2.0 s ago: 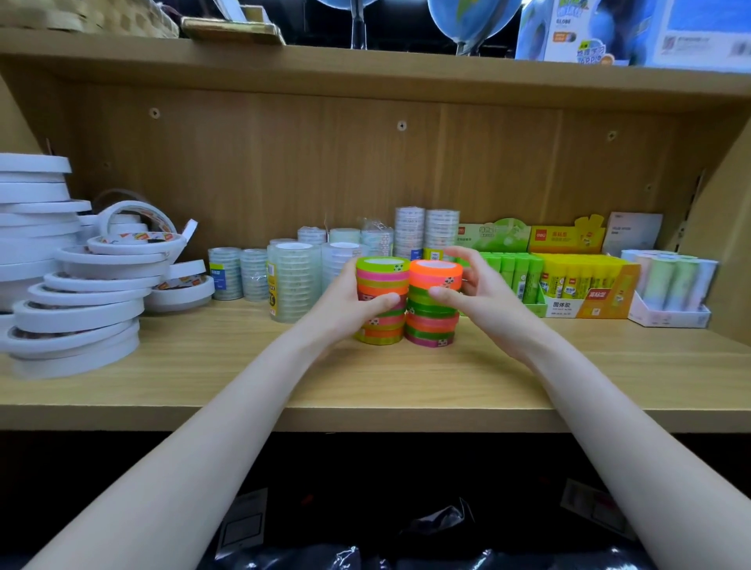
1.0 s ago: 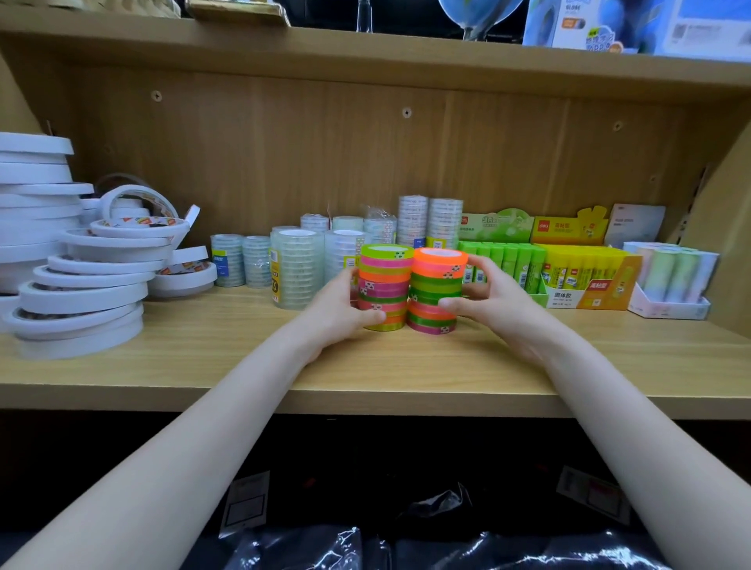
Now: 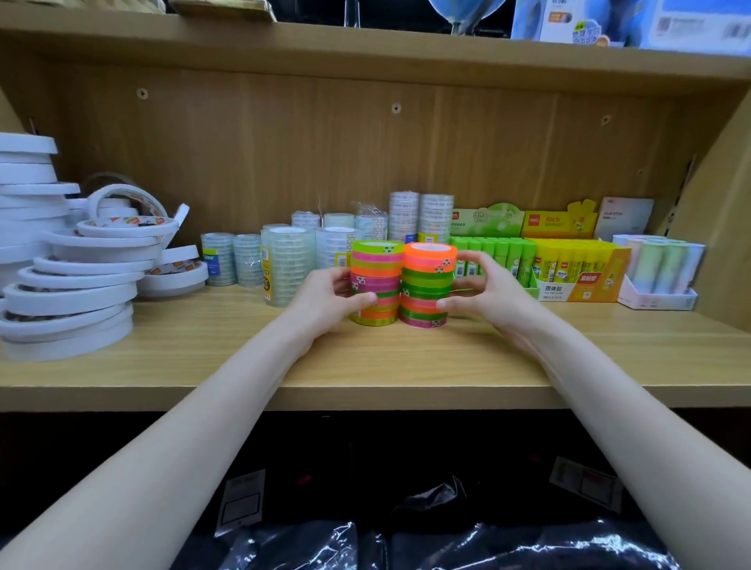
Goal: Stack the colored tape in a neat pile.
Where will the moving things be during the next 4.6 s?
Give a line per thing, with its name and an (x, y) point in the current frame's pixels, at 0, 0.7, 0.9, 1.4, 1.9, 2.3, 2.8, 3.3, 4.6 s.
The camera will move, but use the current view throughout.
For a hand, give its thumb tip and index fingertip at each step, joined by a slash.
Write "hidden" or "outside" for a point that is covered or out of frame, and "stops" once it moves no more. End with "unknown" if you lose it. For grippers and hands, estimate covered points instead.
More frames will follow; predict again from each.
left hand: (376, 296)/(364, 266) (380, 295)/(362, 267) (380, 296)/(360, 268) (379, 304)/(357, 265) (387, 314)/(359, 276) (384, 303)/(360, 272) (390, 263)/(372, 243) (390, 258)/(369, 239) (371, 303)/(351, 285)
right hand: (436, 308)/(449, 254) (413, 306)/(422, 259) (418, 289)/(430, 253) (417, 298)/(435, 253) (415, 319)/(437, 248) (423, 311)/(445, 253) (421, 262)/(440, 241) (422, 263)/(443, 239) (427, 315)/(447, 235)

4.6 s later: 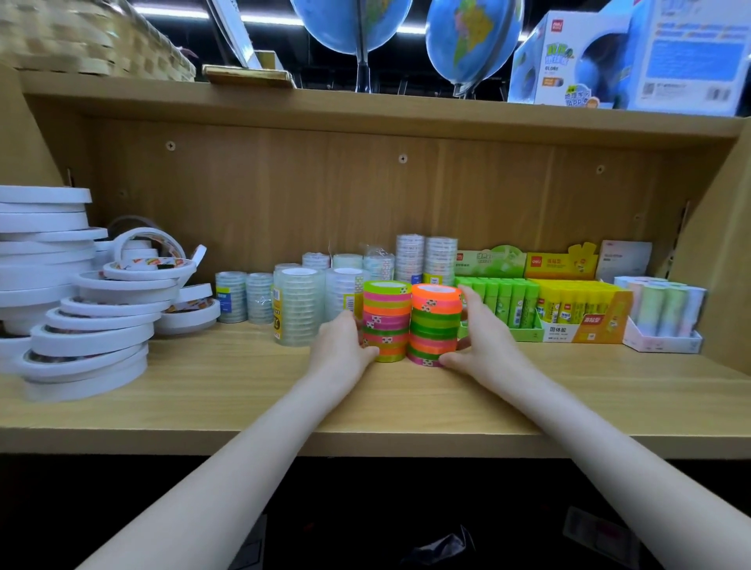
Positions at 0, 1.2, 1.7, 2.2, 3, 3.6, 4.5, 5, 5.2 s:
colored tape stack with green top: (385, 321) (388, 303) stops
colored tape stack with orange top: (434, 324) (436, 311) (435, 311) (436, 311) (416, 305) stops
white tape roll with dark-lettered core: (127, 289) (127, 289) (127, 289) (127, 289) (127, 289) (108, 289) (186, 356) stops
bunch of thin white tape rolls: (108, 315) (108, 315) (108, 315) (108, 315) (108, 315) (108, 315) (108, 315) (100, 298) (167, 272)
left hand: (378, 343)/(358, 325) (349, 313)/(348, 289) (309, 304)/(279, 269) (311, 314)/(281, 268) (116, 326)/(92, 277) (97, 362)/(86, 281) (107, 354)/(63, 280) (96, 354)/(42, 283) (97, 350)/(60, 290)
right hand: (432, 357)/(451, 278) (455, 311)/(466, 265) (438, 285)/(459, 276) (431, 289)/(464, 276) (266, 315)/(269, 272) (123, 285)/(132, 288) (205, 350)/(214, 352) (112, 326)/(136, 314) (182, 292)/(197, 286)

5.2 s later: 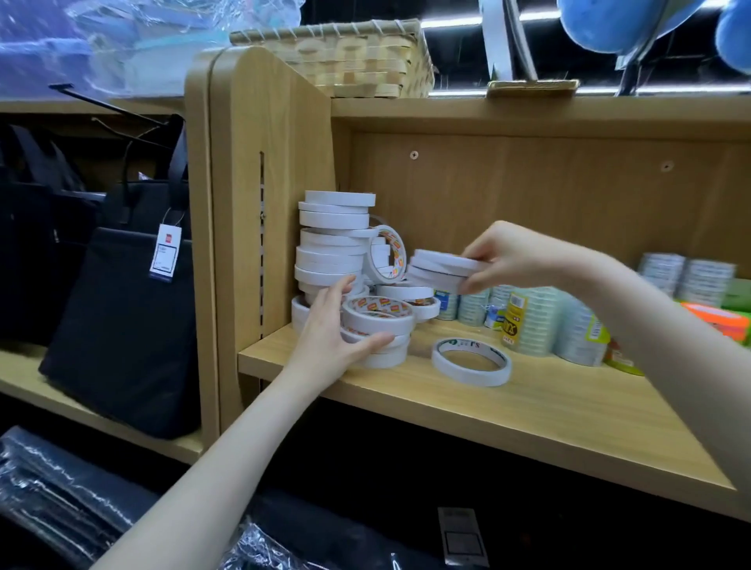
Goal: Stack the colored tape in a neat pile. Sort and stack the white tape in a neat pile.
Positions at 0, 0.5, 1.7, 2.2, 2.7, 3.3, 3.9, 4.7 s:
bunch of thin white tape rolls: (446, 271) (515, 363) (509, 371) stops
white tape roll with orange-patterned core: (378, 315) (403, 292) (441, 331) stops
thin white tape roll: (427, 265) (427, 265) (413, 275) (405, 257) (427, 251) (530, 341) (526, 355) (526, 355)
white tape roll with orange-patterned core: (386, 254) (386, 254) (386, 254) (386, 254) (386, 254) (386, 254) (410, 270) (395, 275)
left hand: (391, 332)/(359, 277) (403, 302)/(396, 295) (389, 329)/(381, 316) (390, 323)/(378, 318) (387, 325)/(378, 318) (390, 327)/(377, 328) (387, 327)/(372, 321) (385, 327)/(375, 317)
right hand: (460, 292)/(482, 288) (524, 389)/(543, 378) (428, 272)/(417, 266) (396, 245)/(385, 217) (432, 231)/(419, 218) (509, 324)/(512, 322) (421, 270)/(412, 264) (389, 298)/(407, 280)

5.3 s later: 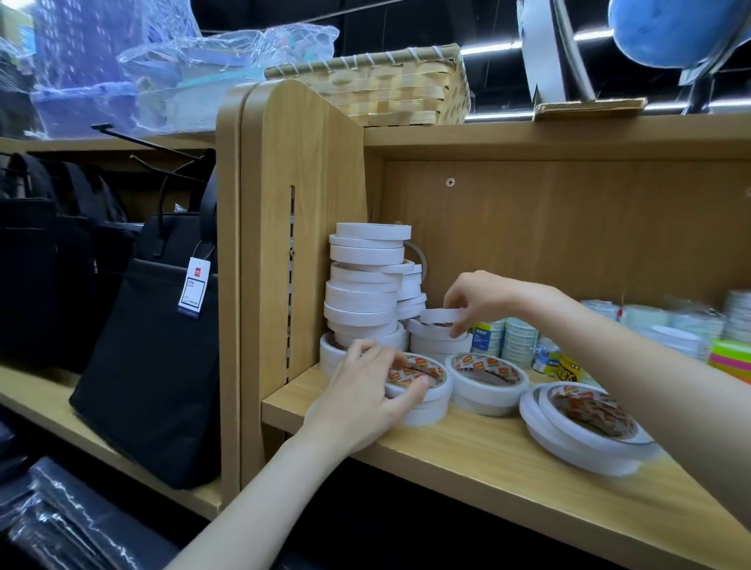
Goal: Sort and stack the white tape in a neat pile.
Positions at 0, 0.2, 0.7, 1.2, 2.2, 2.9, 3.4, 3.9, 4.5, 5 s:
white tape roll with dark-lettered core: hidden hidden hidden hidden (487, 353) (498, 270) (448, 286) (456, 306) stops
thin white tape roll: hidden hidden hidden hidden (423, 327) (408, 311) (378, 345) (365, 340) (370, 289) (430, 332)
white tape roll with orange-patterned core: hidden hidden hidden hidden (460, 348) (439, 298) (428, 342) (425, 342) (432, 360) (432, 360)
thin white tape roll: hidden hidden hidden hidden hidden (454, 292) (440, 379) stops
white tape roll with orange-patterned core: hidden hidden hidden hidden hidden hidden hidden (408, 291) (461, 290) (506, 284)
left hand: (425, 375)/(410, 361) (429, 377)/(411, 361) (388, 351)/(368, 307) (383, 352)/(365, 306) (460, 338)/(443, 339) (437, 326)/(432, 320) (429, 364)/(399, 369) (427, 359)/(393, 347) (411, 317)/(371, 323) (465, 338)/(422, 354)
right hand: (448, 336)/(456, 327) (444, 336)/(459, 327) (420, 282)/(410, 247) (423, 276)/(420, 283) (489, 326)/(494, 336) (478, 275)/(479, 250) (465, 292)/(457, 296) (420, 290)/(399, 282) (477, 289)/(468, 288) (512, 291)/(510, 291)

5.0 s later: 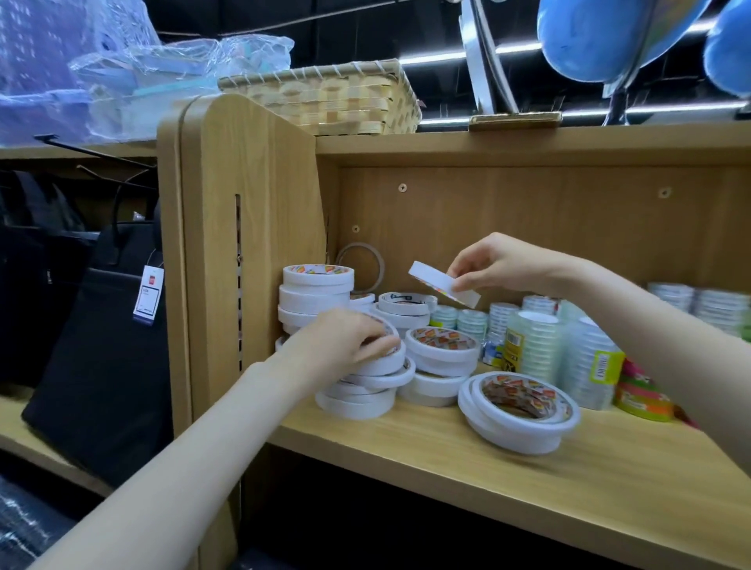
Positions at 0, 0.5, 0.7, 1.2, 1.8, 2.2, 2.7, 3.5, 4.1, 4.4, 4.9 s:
thin white tape roll: (373, 330) (361, 340) (361, 340) (361, 340) (361, 340) (361, 340) (477, 312) hidden hidden hidden hidden
white tape roll with orange-patterned core: (444, 283) (443, 286) (417, 283) (412, 287) (406, 291) stops
pair of white tape rolls: hidden hidden hidden (358, 309) (407, 248) (374, 323) (495, 263) (537, 377) stops
very thin white tape roll: (359, 268) (359, 268) (359, 268) (359, 268) (359, 268) (359, 268) (359, 268) (359, 268) (354, 249) (408, 233) (451, 337)
left hand: (403, 334)/(366, 351) (362, 317)/(362, 324) (346, 319)/(336, 294) (317, 302)/(321, 267) (314, 300)/(315, 266) (314, 323)/(308, 290) (369, 360)/(362, 319) (334, 301)/(329, 257) (316, 305)/(311, 262) stops
right hand: (449, 289)/(449, 289) (452, 296)/(451, 292) (424, 286)/(419, 283) (358, 325)/(359, 312) (415, 259)/(412, 259) (384, 363)/(392, 345) (506, 325)/(519, 319) (398, 299)/(395, 288) (364, 238)/(361, 235) (416, 225)/(410, 215) (399, 278)/(404, 277)

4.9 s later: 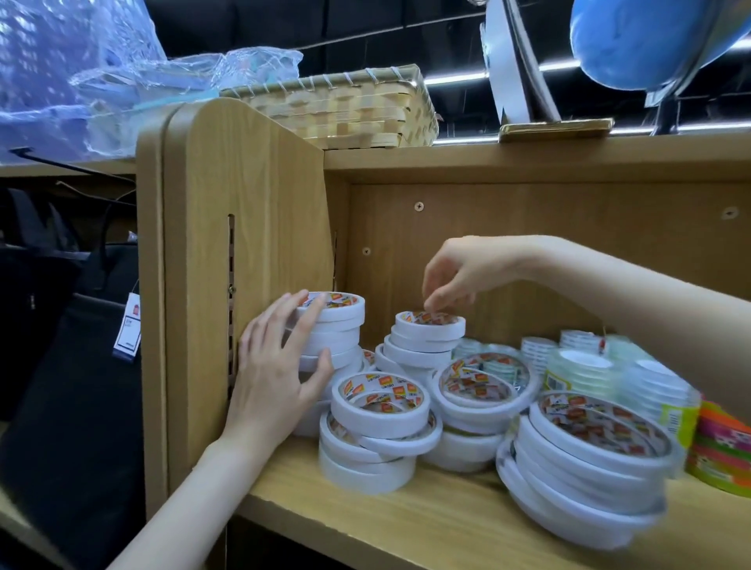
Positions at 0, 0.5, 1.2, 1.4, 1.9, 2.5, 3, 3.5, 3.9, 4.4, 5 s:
white tape roll with orange-patterned core: (429, 326) (417, 312) (422, 329) stops
short stack of wide white tape rolls: (330, 321) (330, 321) (330, 321) (320, 323) (327, 320) (325, 316) (492, 482) (469, 508) (476, 502) stops
bunch of white tape rolls with green-lettered core: hidden hidden (319, 365) (319, 365) (319, 365) (319, 365) (319, 365) (319, 365) (312, 355) (350, 303) (338, 310)
left hand: (323, 348)/(319, 293) (328, 346)/(329, 291) (297, 341)/(297, 287) (287, 380)/(285, 314) (298, 378)/(288, 314) (281, 377)/(280, 327) (344, 426)/(342, 363) (288, 389)/(286, 341) (277, 391)/(277, 339) (310, 367)/(311, 317) (303, 408)/(295, 406)
right hand: (420, 311)/(425, 309) (411, 335)/(400, 307) (352, 341)/(338, 292) (328, 355)/(326, 323) (352, 336)/(358, 327) (353, 342)/(377, 320) outside/(566, 536) (492, 524)/(452, 471) (338, 372)/(338, 372) (361, 316)/(368, 315) (349, 331)/(368, 332)

